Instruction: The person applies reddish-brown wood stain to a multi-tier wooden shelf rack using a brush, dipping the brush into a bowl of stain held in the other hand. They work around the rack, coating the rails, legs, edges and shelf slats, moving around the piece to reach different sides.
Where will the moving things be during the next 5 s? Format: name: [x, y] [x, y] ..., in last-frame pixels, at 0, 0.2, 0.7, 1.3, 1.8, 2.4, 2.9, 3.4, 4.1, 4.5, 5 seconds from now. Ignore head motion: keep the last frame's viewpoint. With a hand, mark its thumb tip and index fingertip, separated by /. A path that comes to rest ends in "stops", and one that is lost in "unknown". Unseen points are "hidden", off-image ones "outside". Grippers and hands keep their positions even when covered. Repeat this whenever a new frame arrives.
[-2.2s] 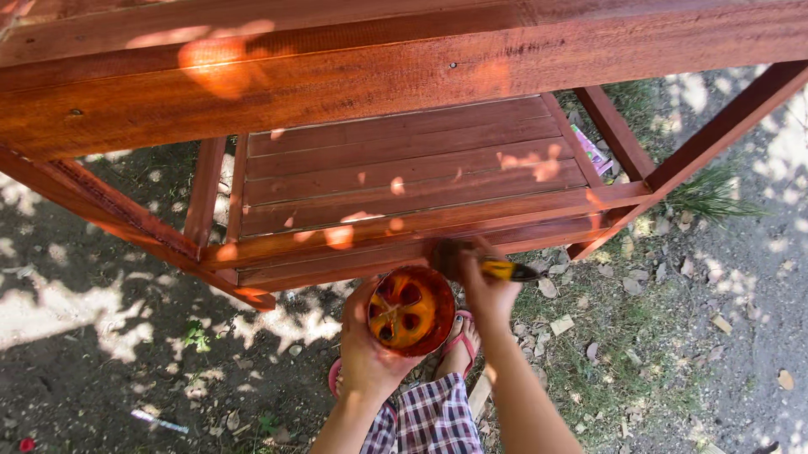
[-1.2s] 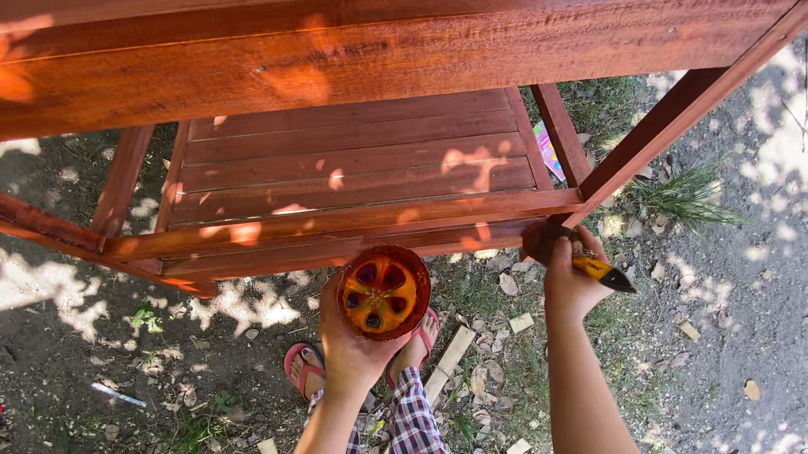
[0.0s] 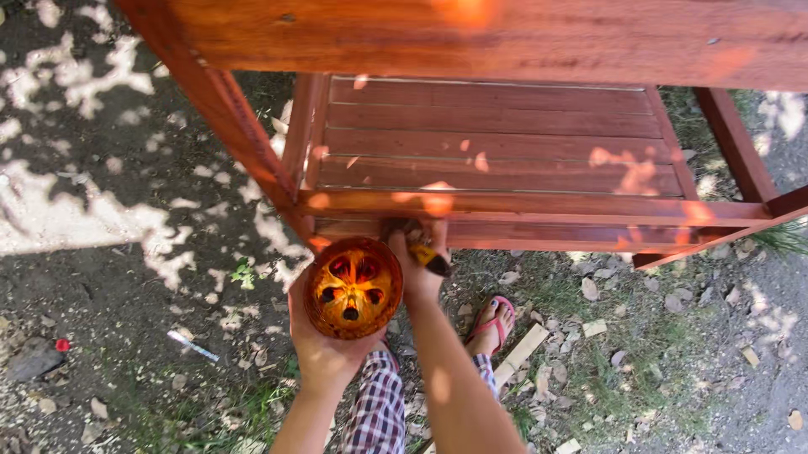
cut plastic bottle stain cup: [353, 289] [335, 286] [355, 300] [356, 298] [341, 293] [320, 289] [295, 290] [298, 291] [297, 286] [276, 286] [282, 287]
yellow and black handled paintbrush: [418, 250] [502, 263] [543, 344] [379, 309] [435, 306] [459, 268] [459, 256] [435, 255] [518, 253] [382, 253] [388, 238]
left hand: [390, 317]/[329, 269] [371, 310]/[305, 265] [376, 314]/[317, 269] [366, 312]/[322, 275] [359, 317]/[297, 271] [347, 316]/[280, 278] [331, 305]/[257, 278] [331, 308]/[260, 281] [328, 312]/[262, 279] [317, 309]/[234, 282] [314, 310]/[238, 281]
right hand: [395, 221]/[421, 201] [486, 240]/[504, 224] [532, 334]/[523, 293] [358, 310]/[382, 290] [421, 302]/[421, 280] [458, 256]/[471, 240] [453, 243]/[459, 228] [425, 247]/[437, 227] [506, 255]/[502, 222] [394, 272]/[368, 231] [382, 223]/[390, 221]

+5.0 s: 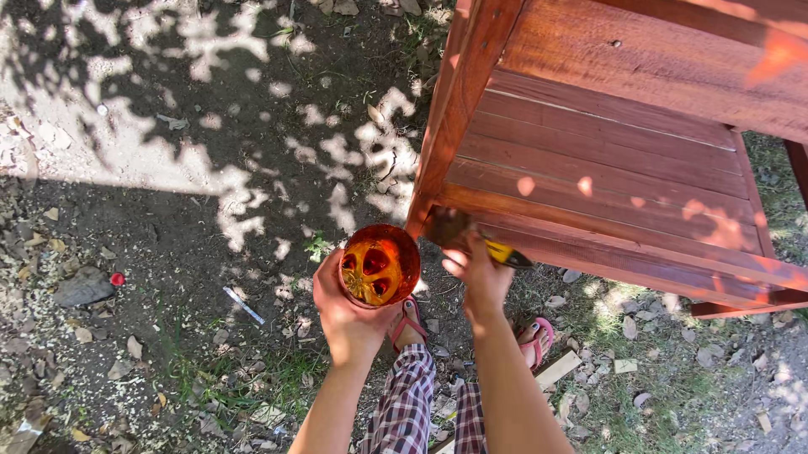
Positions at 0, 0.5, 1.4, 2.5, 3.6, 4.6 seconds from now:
cut plastic bottle stain cup: [379, 267] [384, 269] [421, 276] [376, 266] [381, 269] [394, 272]
yellow and black handled paintbrush: [478, 241] [469, 249] [508, 291] [467, 248] [479, 242] [577, 277]
left hand: [403, 295]/[340, 253] [408, 292]/[350, 253] [445, 297]/[393, 254] [405, 285]/[341, 255] [407, 295]/[354, 264] [420, 295]/[364, 265]
right hand: [479, 226]/[481, 225] [489, 227]/[471, 222] [507, 286]/[505, 265] [485, 234]/[467, 226] [471, 230]/[470, 232] [578, 257]/[573, 259]

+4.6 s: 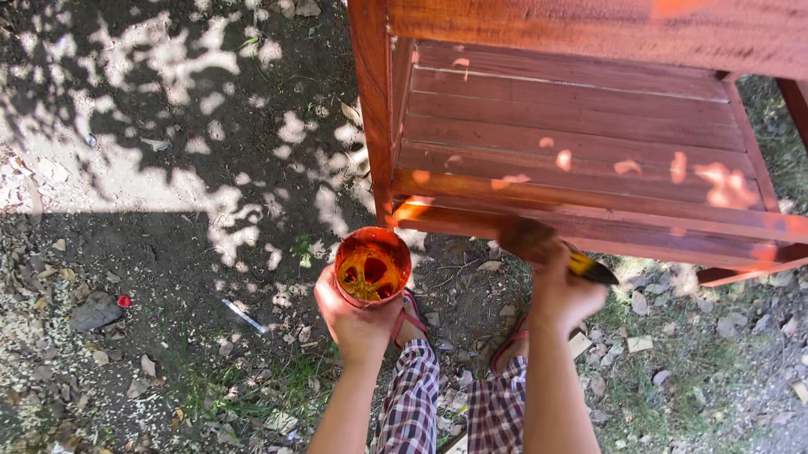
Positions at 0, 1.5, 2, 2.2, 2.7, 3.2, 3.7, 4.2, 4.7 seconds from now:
cut plastic bottle stain cup: [371, 267] [608, 291] [575, 281] [569, 274] [571, 271] [514, 268] [407, 279] [355, 288] [374, 278]
yellow and black handled paintbrush: [559, 253] [758, 272] [706, 266] [736, 273] [761, 268] [667, 264] [520, 242] [440, 220] [454, 215]
left hand: [401, 288]/[340, 263] [626, 315]/[576, 268] [591, 305]/[543, 259] [583, 297]/[539, 256] [590, 296]/[535, 255] [538, 291]/[481, 256] [434, 300]/[371, 272] [391, 308]/[317, 279] [400, 307]/[332, 268]
right hand: [558, 233]/[554, 235] [755, 275]/[759, 253] [690, 276]/[710, 251] [727, 286]/[735, 264] [747, 264]/[752, 252] [656, 272]/[665, 249] [506, 247]/[516, 220] [430, 209]/[440, 194] [453, 207]/[463, 210]

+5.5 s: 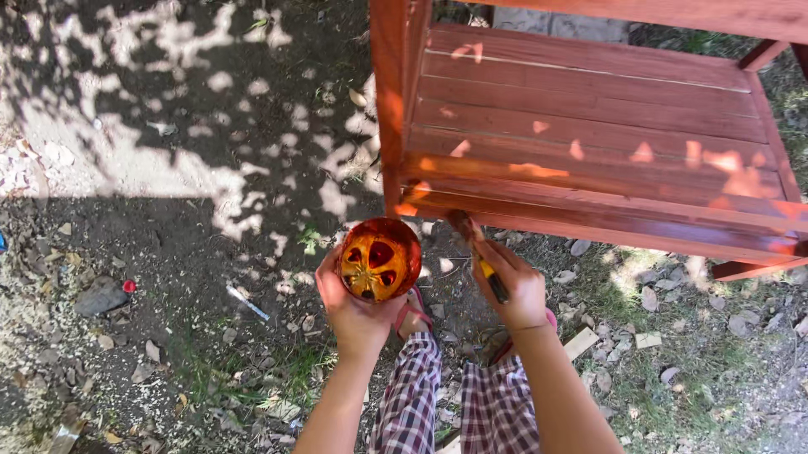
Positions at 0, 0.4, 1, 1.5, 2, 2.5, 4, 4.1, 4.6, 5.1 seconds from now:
cut plastic bottle stain cup: [379, 260] [459, 270] [598, 274] [571, 279] [567, 276] [463, 266] [357, 272] [363, 275] [413, 292] [424, 298]
yellow and black handled paintbrush: [480, 256] [609, 275] outside [669, 302] [785, 311] [631, 286] [440, 249] [457, 246] [477, 306] [452, 318]
left hand: [406, 283]/[343, 248] [485, 298]/[426, 254] [612, 305]/[570, 251] [598, 310]/[551, 259] [596, 306]/[551, 258] [490, 293]/[436, 255] [390, 294]/[318, 267] [393, 295]/[321, 268] [434, 315]/[374, 272] [436, 324]/[384, 278]
right hand: [475, 263]/[479, 241] [604, 280]/[618, 262] outside [701, 300]/[696, 294] [791, 299]/outside [635, 279]/[650, 265] [435, 240]/[443, 226] [453, 239]/[460, 228] [474, 309]/[478, 292] [434, 318]/[443, 295]

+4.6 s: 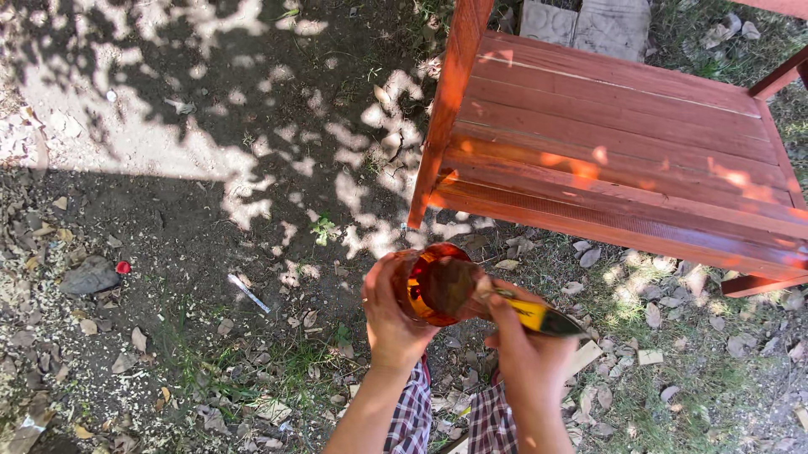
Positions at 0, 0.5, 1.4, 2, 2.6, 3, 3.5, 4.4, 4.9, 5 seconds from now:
cut plastic bottle stain cup: [433, 285] [444, 292] [781, 347] outside outside outside outside hidden hidden hidden
yellow and black handled paintbrush: [501, 300] [477, 310] outside outside outside outside hidden hidden hidden hidden
left hand: [452, 311]/[397, 260] [452, 321]/[406, 268] [771, 385]/[745, 279] outside outside outside outside unknown
right hand: [499, 303]/[502, 287] [459, 308]/[468, 287] outside outside outside outside unknown

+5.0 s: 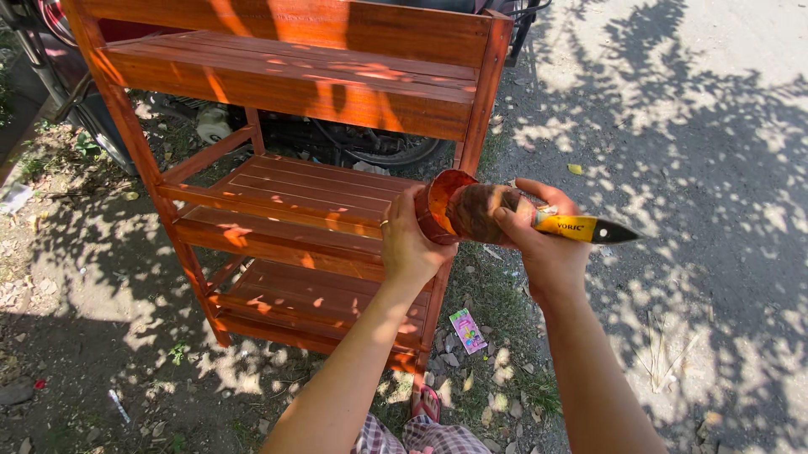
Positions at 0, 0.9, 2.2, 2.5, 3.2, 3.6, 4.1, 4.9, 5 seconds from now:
cut plastic bottle stain cup: [446, 207] [426, 190] [388, 314] [393, 332] [389, 330] [389, 335] [391, 351] [389, 359] [386, 360]
yellow and black handled paintbrush: [537, 219] [546, 98] [471, 295] [465, 326] [492, 265] [490, 284] [462, 363] [461, 363] [452, 373]
left hand: [455, 240]/[426, 189] [442, 220]/[405, 179] [404, 336]/[370, 299] [409, 355]/[375, 319] [406, 353]/[369, 321] [391, 342]/[369, 319] [411, 372]/[375, 341] [405, 377]/[375, 351] [403, 381]/[375, 358]
right hand: [499, 214]/[517, 185] [518, 87]/[536, 59] [461, 284]/[469, 269] [454, 315]/[459, 296] [475, 254]/[471, 240] [473, 267]/[484, 254] [448, 350]/[455, 336] [451, 341]/[456, 331] [444, 357]/[448, 345]

